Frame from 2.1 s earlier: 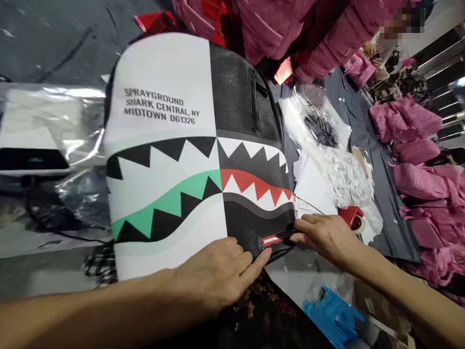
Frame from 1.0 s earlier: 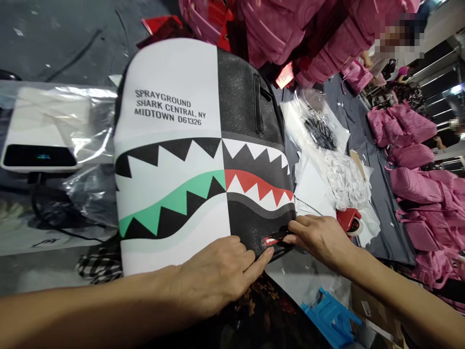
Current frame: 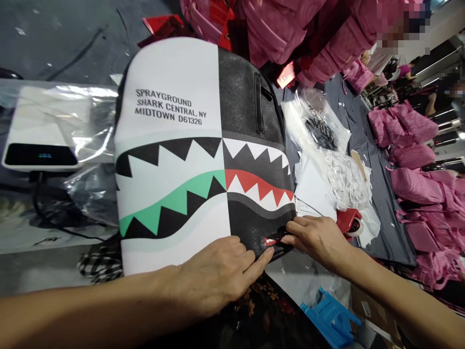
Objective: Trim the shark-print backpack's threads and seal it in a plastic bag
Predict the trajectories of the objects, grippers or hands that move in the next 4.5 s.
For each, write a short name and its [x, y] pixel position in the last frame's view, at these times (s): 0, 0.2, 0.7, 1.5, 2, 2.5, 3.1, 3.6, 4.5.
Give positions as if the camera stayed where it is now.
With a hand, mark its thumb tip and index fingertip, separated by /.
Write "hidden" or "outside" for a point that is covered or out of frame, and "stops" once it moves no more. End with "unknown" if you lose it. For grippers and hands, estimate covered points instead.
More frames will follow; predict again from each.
shark-print backpack: [205, 163] [204, 162] [205, 163] [205, 163] [205, 163] [204, 162] [209, 163] [217, 167] [211, 159]
black thread snips: [281, 235] [280, 235] [280, 235] [282, 236] [278, 236] [277, 236] [280, 237] [291, 259] [284, 245]
left hand: [243, 267]/[271, 253] [244, 269]/[273, 253] [244, 268]/[273, 253] [243, 268]/[272, 253] [243, 273]/[273, 254] [244, 269]/[273, 252] [243, 268]/[272, 256] [255, 266]/[279, 252] [258, 269]/[280, 253]
right hand: [282, 238]/[294, 238] [280, 238]/[293, 238] [282, 237]/[294, 237] [283, 238]/[296, 238] [279, 239]/[292, 239] [279, 239]/[292, 237] [279, 239]/[292, 239] [292, 267]/[293, 256] [289, 253]/[290, 256]

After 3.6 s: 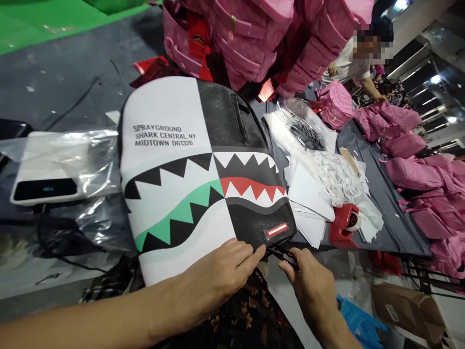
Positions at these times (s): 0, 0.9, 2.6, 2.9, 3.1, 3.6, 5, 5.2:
shark-print backpack: [204, 178] [198, 171] [219, 196] [219, 196] [219, 196] [219, 196] [208, 189] [207, 189]
black thread snips: [284, 256] [276, 243] [302, 246] [306, 219] [304, 212] [299, 218] stops
left hand: [249, 266]/[270, 250] [253, 269]/[272, 251] [238, 208]/[224, 225] unknown
right hand: [284, 262]/[287, 253] [280, 250]/[284, 254] [310, 247]/[299, 242] [309, 221]/[309, 225] [299, 217]/[299, 219] [299, 223]/[303, 222] [296, 220]/[304, 222] [298, 218]/[306, 219]

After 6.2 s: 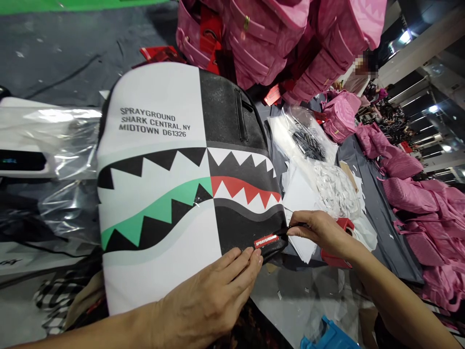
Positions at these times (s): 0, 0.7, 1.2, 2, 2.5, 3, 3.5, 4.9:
black thread snips: [284, 233] [280, 235] [279, 234] [272, 239] [307, 219] [304, 236] [287, 234] [286, 235]
left hand: [244, 289]/[262, 269] [244, 287]/[263, 269] [244, 286]/[262, 269] [244, 283]/[260, 268] [244, 281]/[260, 268] [244, 290]/[259, 273] [217, 280]/[242, 263] [212, 281]/[243, 263]
right hand: [286, 233]/[293, 235] [281, 234]/[291, 236] [280, 234]/[291, 236] [273, 236]/[284, 234] [308, 213]/[305, 219] [305, 244]/[306, 236] [289, 239]/[288, 228] [289, 240]/[289, 229]

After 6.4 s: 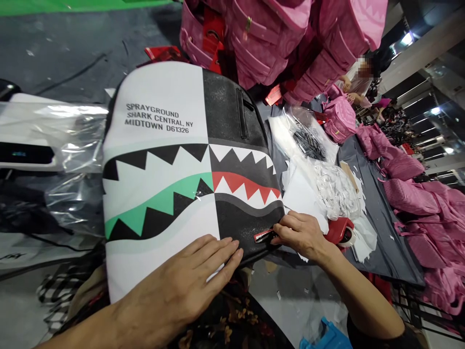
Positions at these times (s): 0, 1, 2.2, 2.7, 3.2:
shark-print backpack: [193, 177] [196, 176] [200, 191] [211, 194] [199, 192]
black thread snips: [269, 235] [276, 238] [298, 256] [293, 253] [298, 278]
right hand: [271, 240]/[276, 233] [272, 245]/[279, 239] [299, 261]/[291, 254] [294, 253]/[287, 245] [292, 270]/[288, 272]

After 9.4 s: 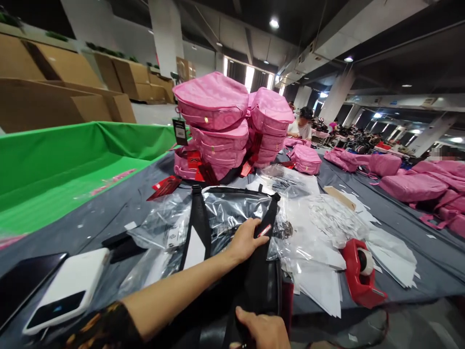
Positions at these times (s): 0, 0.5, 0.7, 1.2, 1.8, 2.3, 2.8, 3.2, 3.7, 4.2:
shark-print backpack: [229, 276] [235, 272] [237, 269] [244, 262] [241, 261] [240, 261] [241, 261] [241, 262] stops
black thread snips: hidden [282, 220] [293, 241] [305, 250] [300, 250] [300, 247] [300, 244] [298, 242] [297, 242] [309, 254]
left hand: [266, 237]/[264, 228] [272, 234]/[265, 230] [276, 234]/[273, 234] [298, 244]/[294, 242] [294, 244]/[289, 241] [294, 244]/[290, 241] [292, 243]/[289, 239] [291, 244]/[288, 240] [297, 249]/[293, 244] [302, 253]/[297, 249]
right hand: outside/[232, 314] [289, 209]/[274, 213] [297, 241]/[282, 245] [308, 252]/[301, 258] [300, 250]/[299, 257] [297, 249]/[300, 257] [301, 245]/[299, 259] [296, 244]/[296, 254] [299, 244]/[296, 252] [315, 246]/[306, 264]

